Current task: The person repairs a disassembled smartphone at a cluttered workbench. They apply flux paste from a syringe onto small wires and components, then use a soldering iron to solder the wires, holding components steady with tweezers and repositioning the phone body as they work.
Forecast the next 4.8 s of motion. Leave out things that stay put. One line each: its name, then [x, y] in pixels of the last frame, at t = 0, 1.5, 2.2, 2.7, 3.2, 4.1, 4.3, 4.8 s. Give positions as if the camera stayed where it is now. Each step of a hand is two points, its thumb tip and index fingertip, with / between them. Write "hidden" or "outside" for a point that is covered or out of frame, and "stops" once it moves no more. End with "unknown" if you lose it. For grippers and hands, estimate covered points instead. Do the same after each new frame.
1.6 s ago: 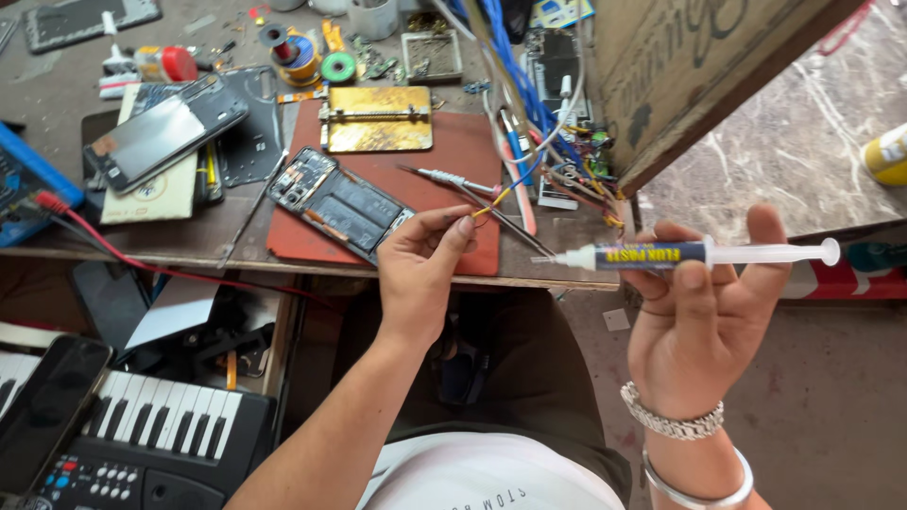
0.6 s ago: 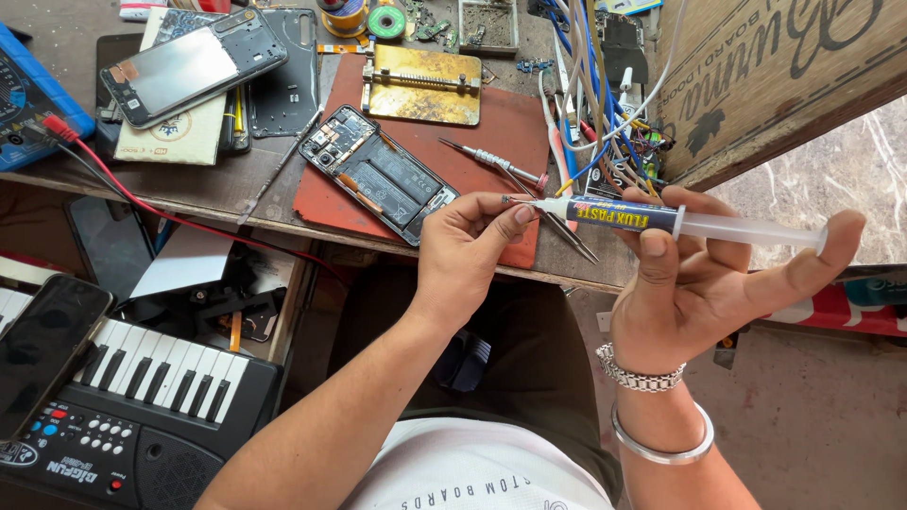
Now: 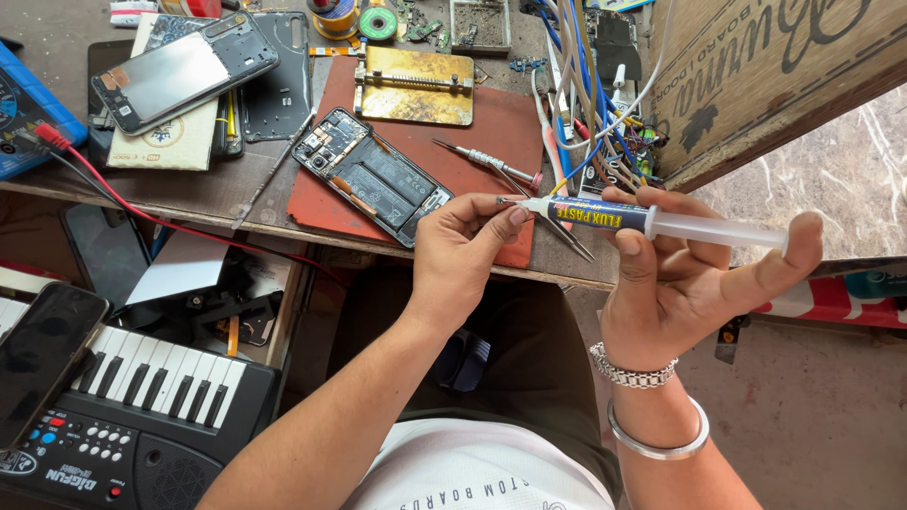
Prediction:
flux paste syringe: [646, 220] [640, 252] [649, 266] [664, 275] [664, 288] [647, 157] [524, 111] [499, 115]
thin blue wire with yellow ends: [558, 186] [574, 190] [584, 199] [594, 214] [598, 226] [624, 229] [603, 256] [594, 251]
left hand: [517, 215]/[522, 205] [532, 218]/[535, 210] [541, 228]/[545, 219] [551, 242]/[554, 233] [556, 256]/[558, 246] [588, 259]/[584, 253] [587, 269]/[580, 263] [574, 271]/[569, 267]
right hand: [633, 232]/[799, 238] [642, 263]/[770, 283] [654, 280]/[794, 303] [670, 292]/[821, 326] [670, 310]/[829, 350] [651, 188]/[786, 182] [566, 178]/[578, 180] [483, 182]/[467, 163]

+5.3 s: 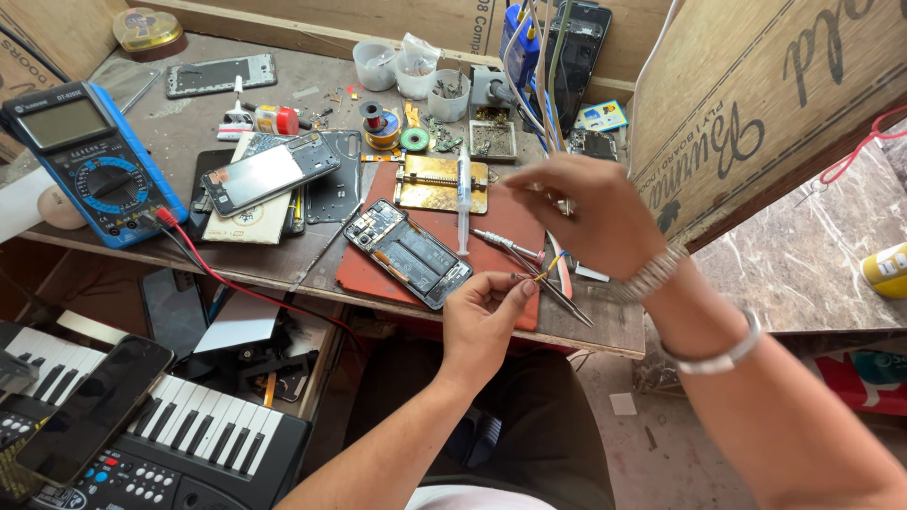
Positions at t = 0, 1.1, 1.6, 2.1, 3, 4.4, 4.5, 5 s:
grey-blue soldering iron: hidden hidden hidden hidden hidden [433, 242] [526, 257] [628, 300]
thin blue wire with yellow ends: [550, 265] [534, 289] [529, 285] [531, 284] [529, 269] [563, 244] [562, 244] [555, 247]
left hand: [530, 284]/[529, 285] [502, 296]/[508, 277] [508, 286]/[510, 271] [506, 282]/[511, 274] [496, 280]/[500, 272] [505, 288]/[505, 276] [503, 282]/[503, 269] [509, 268]/[507, 261]
right hand: [527, 197]/[515, 183] [552, 286]/[540, 280] [537, 275]/[530, 274] [540, 276]/[534, 276] [479, 55]/[504, 73] [483, 255]/[407, 213] [529, 280]/[501, 227] [597, 288]/[616, 280]

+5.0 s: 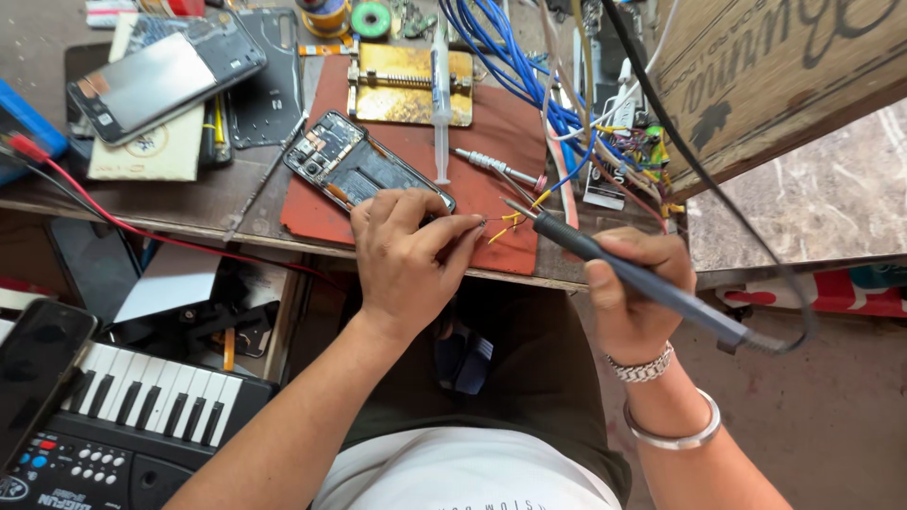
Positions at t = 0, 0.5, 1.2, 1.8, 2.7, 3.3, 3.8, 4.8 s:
grey-blue soldering iron: [635, 278] [624, 265] [616, 284] [611, 287] [606, 288] [607, 288] [608, 287] [648, 265]
right hand: [594, 261]/[621, 248] [581, 264]/[594, 247] [547, 260]/[578, 248] [553, 260]/[583, 255] [548, 259]/[573, 256] [549, 258]/[573, 255] [550, 259]/[576, 258] [586, 244]/[604, 245]

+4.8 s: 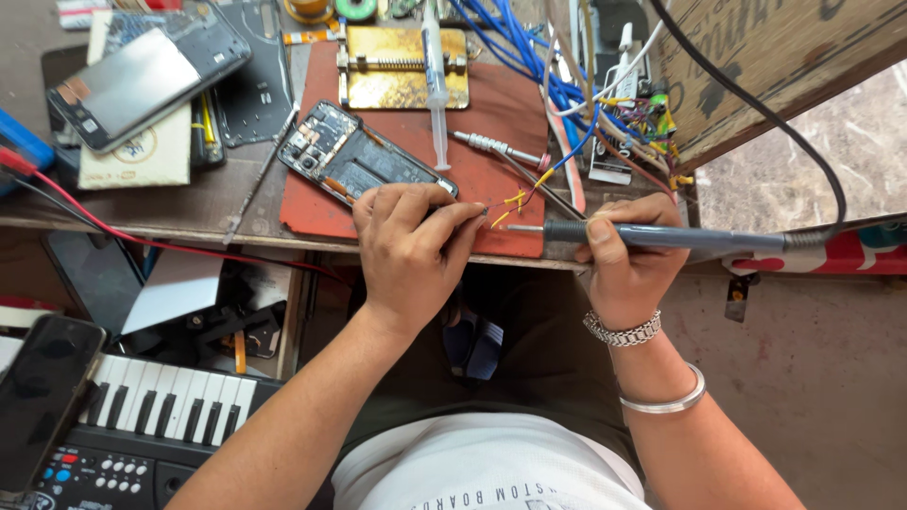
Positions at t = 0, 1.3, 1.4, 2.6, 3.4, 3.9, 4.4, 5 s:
grey-blue soldering iron: [663, 237] [645, 217] [647, 216] [633, 203] [628, 201] stops
left hand: [477, 220]/[471, 210] [474, 235]/[473, 229] [474, 236]/[472, 229] [467, 231]/[467, 223] stops
right hand: [597, 220]/[616, 219] [599, 205]/[600, 205] [599, 207]/[598, 207] [599, 200]/[602, 200] [598, 198]/[592, 196] [593, 195]/[589, 190] stops

